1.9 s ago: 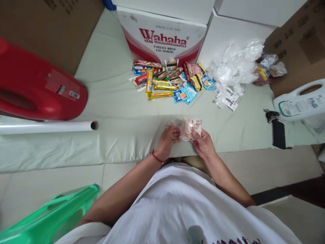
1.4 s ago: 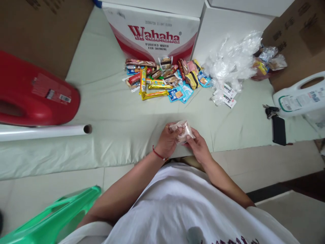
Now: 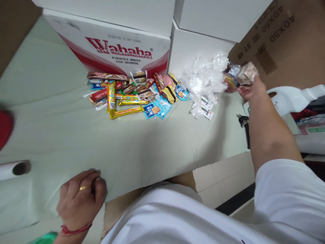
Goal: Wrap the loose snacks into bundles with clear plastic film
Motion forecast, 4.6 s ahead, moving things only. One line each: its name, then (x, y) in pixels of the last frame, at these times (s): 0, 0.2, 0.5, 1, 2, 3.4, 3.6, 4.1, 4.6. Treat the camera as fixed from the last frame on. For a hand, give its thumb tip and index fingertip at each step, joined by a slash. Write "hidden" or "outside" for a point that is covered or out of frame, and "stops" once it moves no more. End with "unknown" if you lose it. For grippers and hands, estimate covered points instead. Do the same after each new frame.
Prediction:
clear plastic film sheet: (196, 109) (196, 109) (196, 109) (192, 114) (171, 144) (162, 137) (164, 139) (165, 141) (166, 142)
left hand: (102, 180)/(106, 174) (100, 180)/(104, 174) (102, 180)/(104, 174) (102, 178)/(106, 174) (169, 153)/(168, 153) (141, 144)/(136, 145) (153, 159)/(147, 149) (156, 155)/(161, 155) (152, 156)/(156, 159)

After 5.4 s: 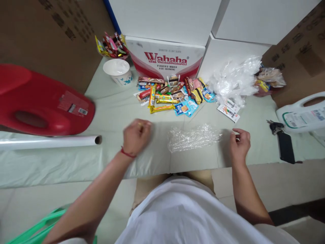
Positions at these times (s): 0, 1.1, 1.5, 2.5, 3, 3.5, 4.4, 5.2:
clear plastic film sheet: (194, 138) (194, 138) (194, 138) (194, 138) (194, 138) (194, 138) (163, 138) (170, 137)
white paper cup with blue print: (119, 73) (217, 124) (229, 124) (231, 74) (232, 59) (252, 43) (253, 116) (253, 116)
left hand: (148, 124)/(149, 124) (204, 137)/(208, 139) (213, 173)/(219, 167) (166, 156)/(175, 150) (159, 157)/(169, 150) (151, 155)/(160, 148) (141, 153)/(147, 147) (139, 158)/(153, 146)
right hand: (231, 134)/(231, 131) (233, 131)/(214, 121) (237, 131)/(227, 122) (224, 77)/(237, 68) (229, 64)/(247, 42) (256, 44)/(262, 31) (237, 125)/(247, 113) (187, 145)/(179, 138)

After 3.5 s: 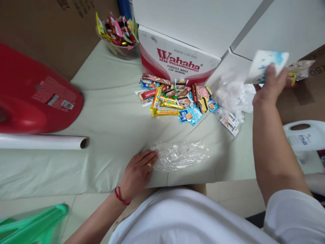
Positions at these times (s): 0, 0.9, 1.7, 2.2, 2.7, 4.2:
clear plastic film sheet: (180, 155) (165, 145) (175, 147) (182, 136) stops
white paper cup with blue print: (267, 68) (251, 133) stops
left hand: (150, 164)/(159, 157) (138, 162)/(145, 156) (136, 169)/(154, 156) (123, 61)/(118, 62) (124, 39)/(126, 50) unknown
right hand: (272, 70)/(278, 58) (239, 141)/(250, 131) (193, 160)/(186, 151) (170, 151)/(163, 143) (171, 149)/(164, 142) (175, 146)/(167, 143)

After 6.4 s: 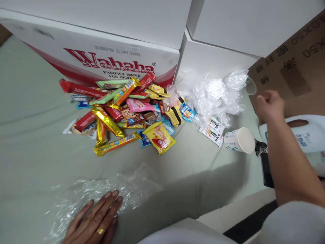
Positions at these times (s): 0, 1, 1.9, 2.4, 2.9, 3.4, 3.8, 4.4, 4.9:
clear plastic film sheet: (104, 198) (104, 198) (127, 206) (135, 197) (141, 204) (142, 195) (155, 193) (149, 204) (145, 197)
white paper cup with blue print: (240, 140) (247, 90) (252, 91) stops
left hand: (113, 221)/(123, 200) (115, 220)/(125, 202) (113, 230)/(129, 213) (138, 228)/(143, 221) (155, 232)/(152, 219) (103, 228)/(105, 219) (139, 203)/(132, 188) (138, 219)/(140, 221) (69, 213)/(73, 215)
right hand: (257, 98)/(263, 94) (240, 101)/(237, 104) (154, 203)/(159, 185) (159, 241)/(153, 243) (153, 241)/(153, 217) (184, 195)/(187, 190) (195, 205)/(194, 198) (155, 192)/(160, 176) (181, 169)/(183, 171)

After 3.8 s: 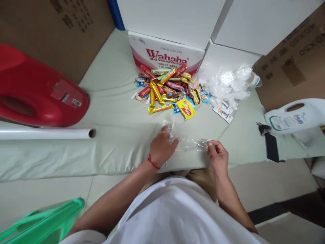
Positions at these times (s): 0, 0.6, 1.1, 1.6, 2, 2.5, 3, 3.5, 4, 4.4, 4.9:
clear plastic film sheet: (183, 139) (179, 144) (174, 145) (191, 141) (174, 144) stops
yellow Nabati wafer packet: (186, 108) (186, 108) (186, 108) (186, 108) (186, 108) (186, 108) (186, 108) (191, 105) (184, 123) (174, 136) (174, 136)
left hand: (175, 138)/(169, 132) (178, 139)/(176, 146) (139, 135)/(139, 139) (177, 137)/(181, 131) (165, 146)/(165, 134) (172, 138)/(171, 132) (161, 134)/(158, 121) (159, 136)/(162, 127) stops
right hand: (210, 143)/(209, 144) (185, 132)/(186, 128) (200, 128)/(200, 132) (209, 117)/(208, 115) (186, 173)/(180, 160) (202, 145)/(198, 135) (204, 125)/(204, 121) (190, 112)/(196, 104) (184, 131)/(182, 113) (170, 114)/(170, 111) (175, 104)/(172, 98)

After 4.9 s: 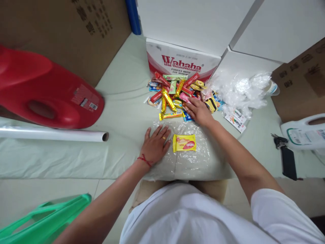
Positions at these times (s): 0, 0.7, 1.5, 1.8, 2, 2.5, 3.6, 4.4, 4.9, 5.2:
clear plastic film sheet: (182, 152) (182, 152) (182, 152) (182, 152) (182, 152) (179, 148) (179, 144) (182, 143) stops
pink Nabati wafer packet: (185, 98) (201, 108) (183, 143) (182, 145) (177, 147) (180, 146) stops
left hand: (169, 141)/(172, 131) (170, 142)/(172, 131) (165, 142)/(171, 131) (165, 142)/(171, 131) (164, 141)/(170, 130) (158, 145)/(165, 132) (153, 154)/(156, 157) (165, 160)/(169, 155) (157, 141)/(167, 132) (158, 147)/(166, 150)
right hand: (186, 110)/(184, 104) (197, 116)/(201, 104) (185, 152)/(181, 135) (182, 154)/(178, 134) (177, 156)/(174, 137) (188, 170)/(186, 143) (198, 136)/(198, 137) (198, 138)/(205, 144) stops

